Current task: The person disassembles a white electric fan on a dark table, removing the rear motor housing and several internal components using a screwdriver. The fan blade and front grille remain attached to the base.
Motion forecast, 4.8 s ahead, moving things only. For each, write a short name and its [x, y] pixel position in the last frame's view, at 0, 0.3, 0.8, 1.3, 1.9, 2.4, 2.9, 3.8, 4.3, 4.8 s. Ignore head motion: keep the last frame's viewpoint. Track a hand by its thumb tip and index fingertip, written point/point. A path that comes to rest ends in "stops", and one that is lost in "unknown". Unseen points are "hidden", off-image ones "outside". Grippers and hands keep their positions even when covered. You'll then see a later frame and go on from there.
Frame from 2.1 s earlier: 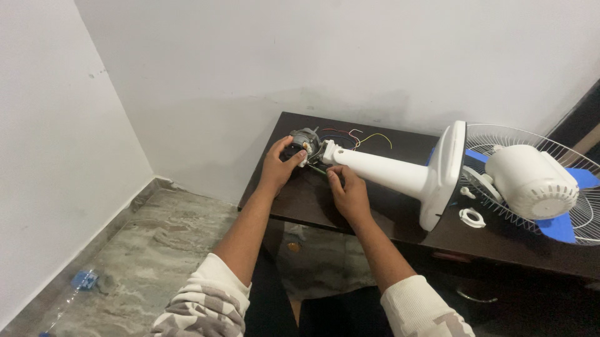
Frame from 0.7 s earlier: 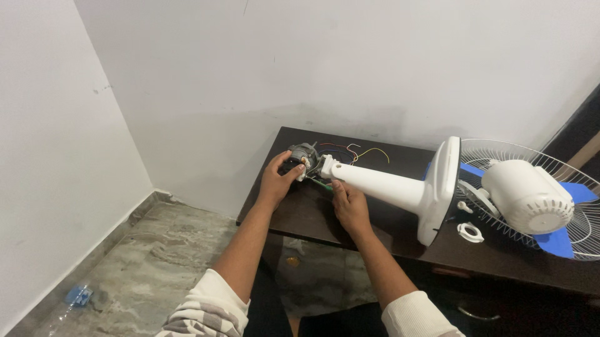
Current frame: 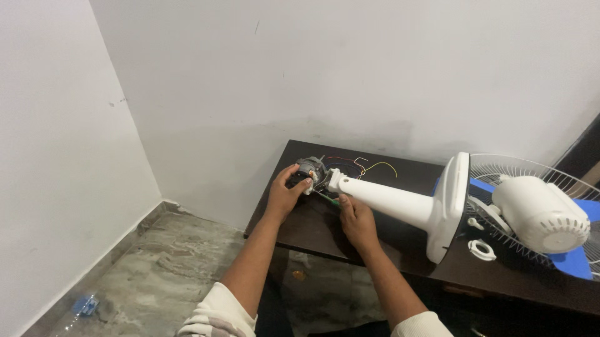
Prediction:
right hand: [342, 198]/[333, 206] [337, 205]/[336, 202] [334, 206]/[335, 199] [336, 200]/[339, 202] [337, 200]/[339, 203] [333, 202]/[336, 203] [328, 205]/[330, 200] [329, 208]/[328, 196] [328, 207]/[333, 202] [325, 212]/[325, 206]

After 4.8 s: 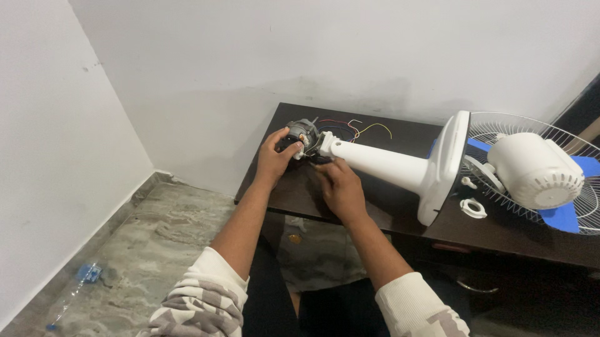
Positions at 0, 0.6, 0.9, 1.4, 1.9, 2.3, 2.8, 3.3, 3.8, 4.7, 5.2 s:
right hand: [319, 175]/[319, 168] [328, 162]/[333, 163] [326, 161]/[331, 163] [327, 159]/[331, 163] [327, 161]/[331, 164] [327, 162]/[332, 164] [328, 162]/[332, 166] [325, 167]/[329, 167] [324, 165]/[327, 166] [325, 163]/[328, 167] [328, 162]/[328, 168]

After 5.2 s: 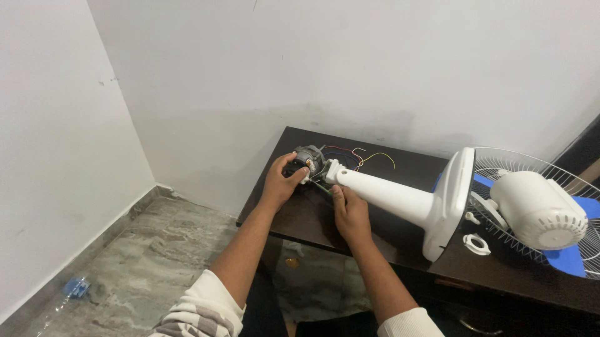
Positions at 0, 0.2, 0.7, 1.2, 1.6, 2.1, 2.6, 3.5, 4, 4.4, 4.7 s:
left hand: [306, 169]/[295, 153] [306, 170]/[294, 155] [305, 169]/[294, 154] [307, 173]/[293, 148] [309, 184]/[311, 173] [313, 184]/[307, 177] [308, 183]/[313, 174] stops

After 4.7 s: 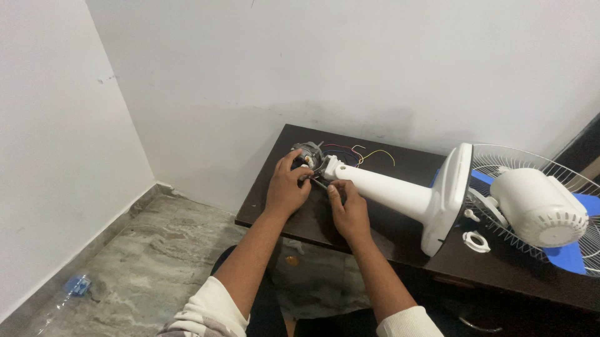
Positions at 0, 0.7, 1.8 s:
green-handled screwdriver: [328, 188] [327, 191] [348, 189]
left hand: [307, 182]/[311, 175] [307, 182]/[310, 175] [317, 202]/[329, 198]
right hand: [331, 187]/[334, 186] [326, 193]/[330, 189] [345, 187]/[348, 186]

